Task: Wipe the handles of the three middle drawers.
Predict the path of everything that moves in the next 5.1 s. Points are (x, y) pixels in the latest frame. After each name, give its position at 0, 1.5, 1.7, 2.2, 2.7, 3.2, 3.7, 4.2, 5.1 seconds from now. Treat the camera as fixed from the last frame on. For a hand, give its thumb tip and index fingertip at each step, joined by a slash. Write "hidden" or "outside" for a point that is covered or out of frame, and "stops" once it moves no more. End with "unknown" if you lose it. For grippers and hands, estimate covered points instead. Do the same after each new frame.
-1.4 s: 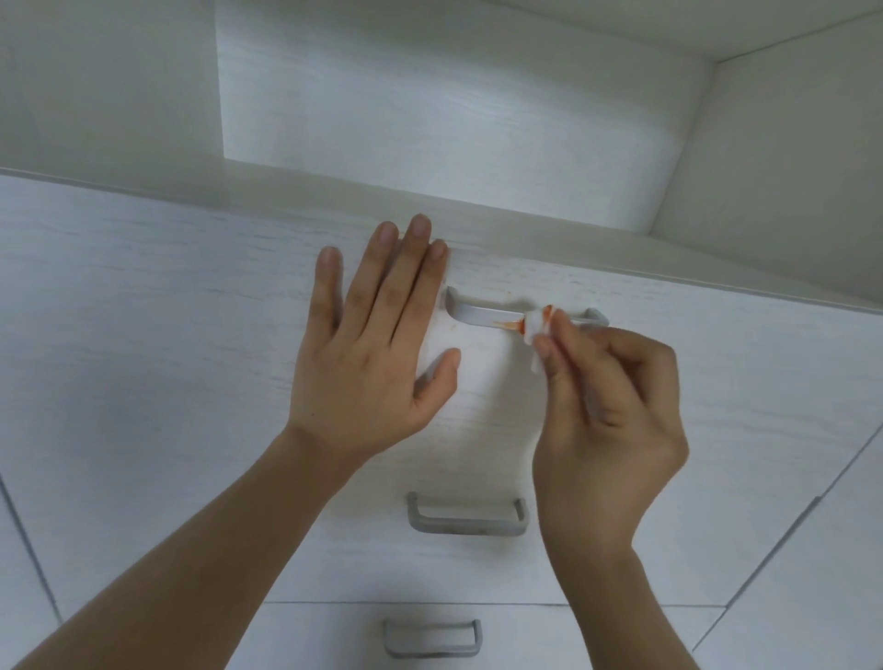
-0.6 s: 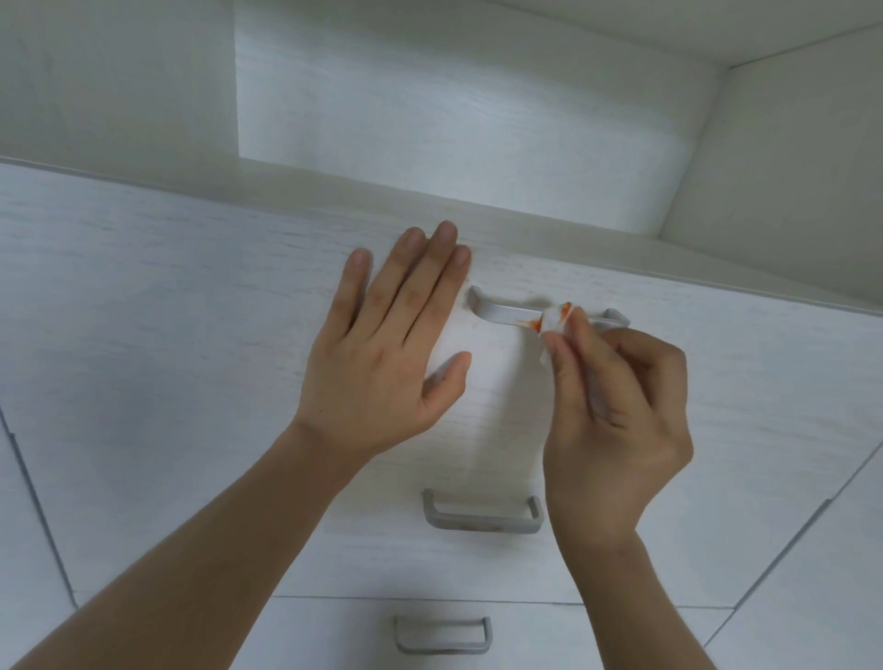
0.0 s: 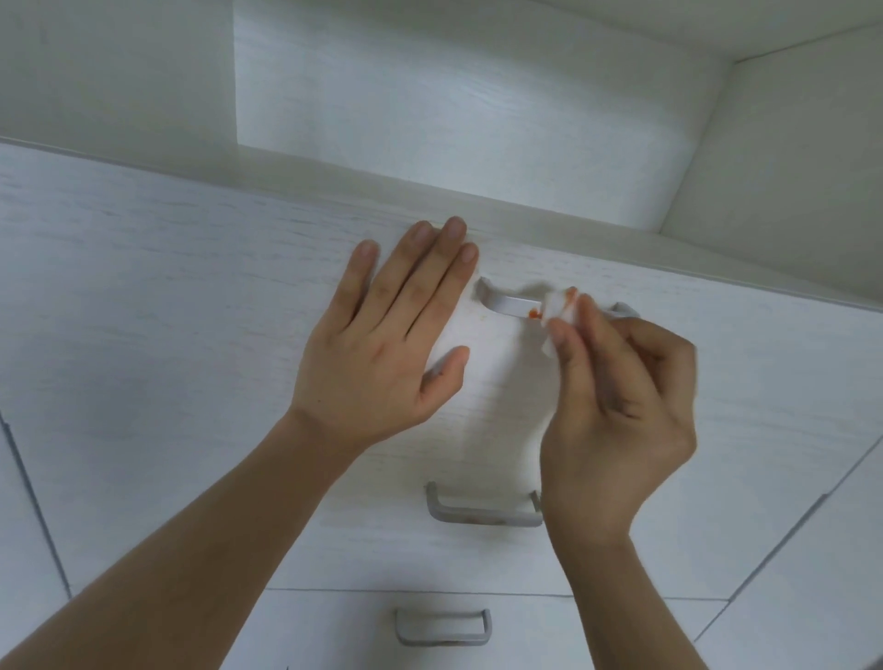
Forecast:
stained white wet wipe: (556, 311) (501, 316) (534, 309) (524, 310) (477, 320) (485, 332) (518, 330) (647, 372) (541, 537)
left hand: (457, 324)/(457, 234) (446, 335)/(451, 247) (444, 334)/(451, 247) (445, 335)/(449, 247) (443, 335)/(451, 246) (445, 335)/(449, 247) (444, 333)/(448, 246) (438, 345)/(440, 263) (409, 500)/(399, 443)
right hand: (573, 328)/(611, 299) (526, 333)/(550, 308) (550, 324)/(591, 298) (534, 326)/(573, 298) (498, 340)/(505, 314) (497, 318)/(510, 321) (534, 319)/(539, 322) (665, 361)/(678, 354) (553, 523)/(551, 523)

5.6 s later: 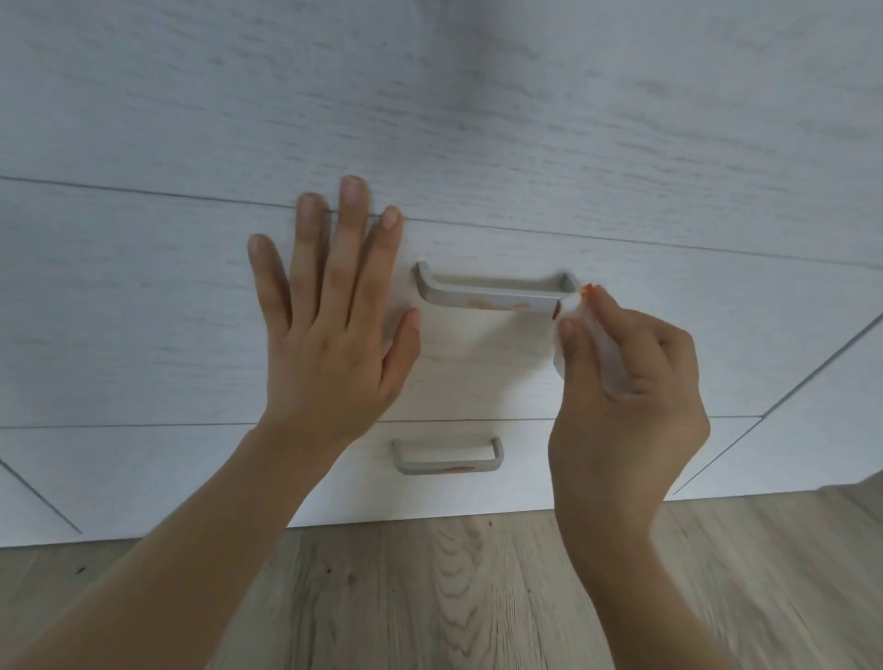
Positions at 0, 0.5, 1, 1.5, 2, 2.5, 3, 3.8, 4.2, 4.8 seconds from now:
stained white wet wipe: (579, 321) (591, 340) (595, 342) (588, 347) (571, 351) (576, 349) (559, 352) (517, 355) (526, 345) (439, 300)
left hand: (404, 287)/(371, 196) (413, 286)/(367, 197) (415, 289)/(374, 201) (415, 291)/(371, 199) (416, 295)/(372, 200) (404, 303)/(375, 208) (399, 306)/(377, 211) (388, 308)/(368, 218) stops
right hand: (573, 323)/(595, 280) (572, 310)/(578, 291) (565, 310)/(569, 292) (566, 315)/(578, 295) (542, 315)/(551, 291) (545, 318)/(555, 300) (525, 314)/(536, 294) (482, 314)/(502, 283) (499, 314)/(519, 288) (449, 314)/(467, 280)

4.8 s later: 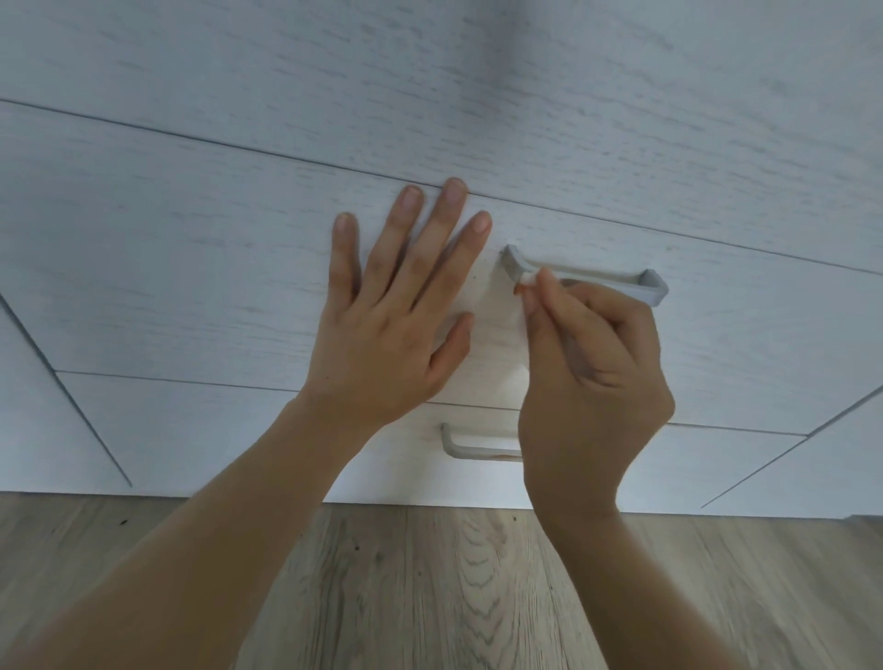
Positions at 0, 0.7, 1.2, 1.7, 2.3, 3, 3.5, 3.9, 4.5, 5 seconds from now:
stained white wet wipe: (530, 282) (518, 308) (688, 362) (558, 485) (529, 484) (518, 486) (501, 497) (533, 486) (504, 482) (528, 492)
left hand: (462, 293)/(466, 201) (459, 291)/(468, 202) (443, 311)/(451, 226) (423, 461)/(433, 388) (424, 447)/(434, 386) (425, 454)/(435, 393) stops
right hand: (537, 297)/(562, 264) (511, 288)/(522, 277) (706, 328)/(709, 328) (568, 456)/(568, 451) (530, 458)/(534, 447) (531, 456)/(534, 459) (521, 465)/(521, 477) (553, 458)/(555, 450) (517, 456)/(519, 439) (540, 457)/(544, 449)

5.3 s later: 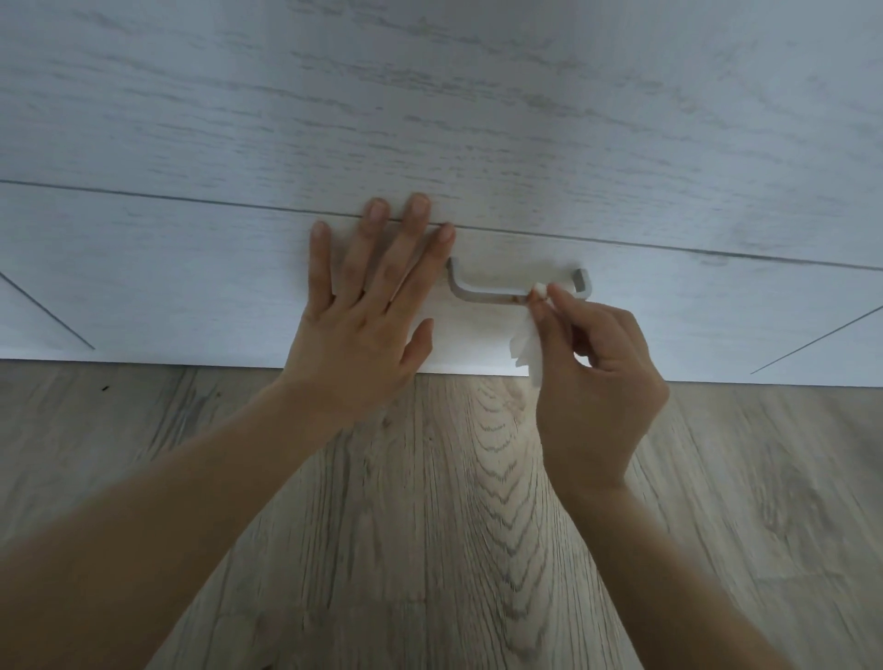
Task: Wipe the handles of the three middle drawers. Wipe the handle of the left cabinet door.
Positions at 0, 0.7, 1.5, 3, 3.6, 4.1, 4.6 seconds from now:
stained white wet wipe: (528, 336) (496, 334) (518, 337) (515, 316) (609, 299) hidden hidden
left hand: (425, 303)/(434, 216) (421, 305)/(433, 217) (419, 305)/(434, 217) (397, 302)/(425, 221) (376, 302)/(418, 209) unknown
right hand: (541, 302)/(546, 290) (521, 308)/(521, 299) (537, 303)/(539, 292) (535, 283)/(537, 277) (643, 254)/(645, 232) unknown

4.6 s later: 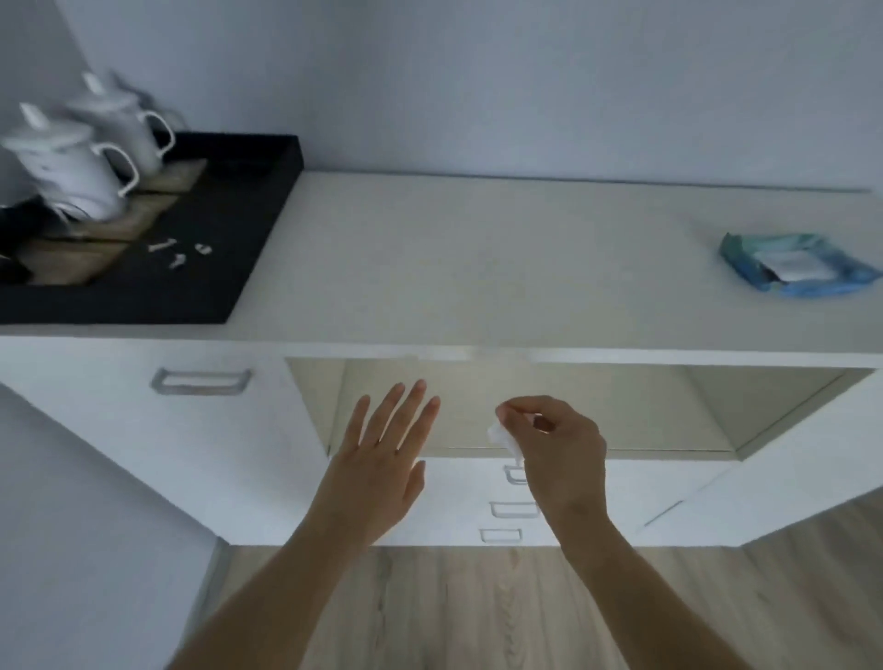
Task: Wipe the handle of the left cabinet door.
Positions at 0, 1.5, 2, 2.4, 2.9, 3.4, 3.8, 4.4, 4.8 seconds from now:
stained white wet wipe: (505, 435) (179, 404) (228, 418) (240, 391) (232, 390) (218, 402) (224, 395) (225, 399) (217, 404)
left hand: (418, 465)/(425, 399) (118, 382)/(129, 333) (146, 364)/(133, 326) (156, 365)/(139, 328) (153, 364)/(140, 329) (162, 365)/(138, 330) stops
right hand: (502, 406)/(501, 404) (160, 389)/(189, 371) (218, 413)/(234, 397) (233, 392)/(247, 375) (229, 391)/(240, 374) (221, 400)/(217, 386) (224, 393)/(232, 379) (222, 401)/(222, 388) (214, 400)/(211, 397)

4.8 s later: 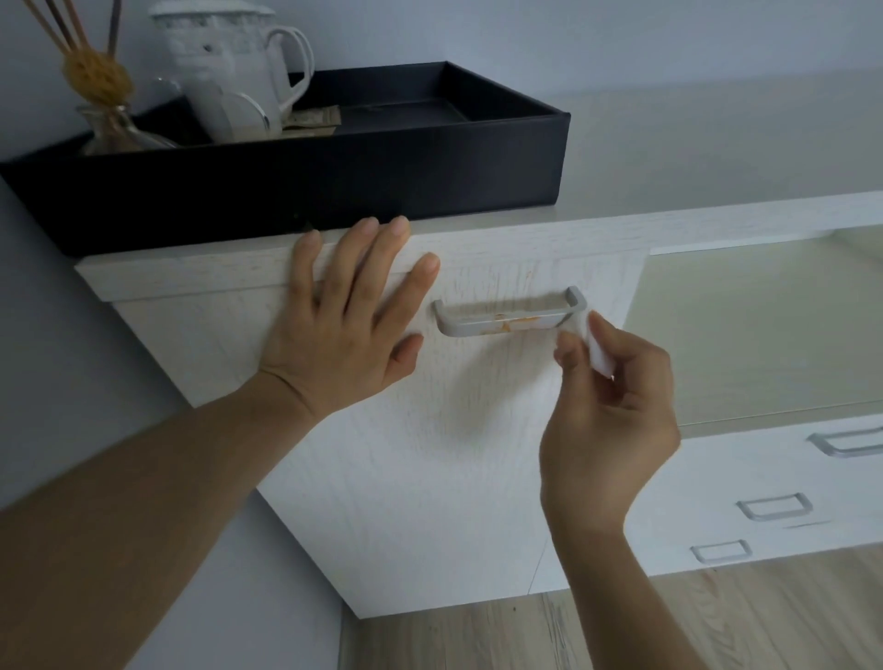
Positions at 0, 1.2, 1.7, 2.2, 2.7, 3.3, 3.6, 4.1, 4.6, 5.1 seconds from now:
stained white wet wipe: (585, 336) (563, 316) (540, 308) (470, 326) (485, 340) (500, 347) (478, 367) (467, 340) (461, 358) (598, 323)
right hand: (564, 335)/(581, 321) (562, 324)/(562, 293) (544, 313)/(542, 285) (483, 307)/(468, 294) (505, 334)/(502, 301) (498, 346)/(501, 328) (481, 357)/(477, 342) (480, 321)/(489, 331) (468, 346)/(480, 349) (615, 314)/(624, 323)

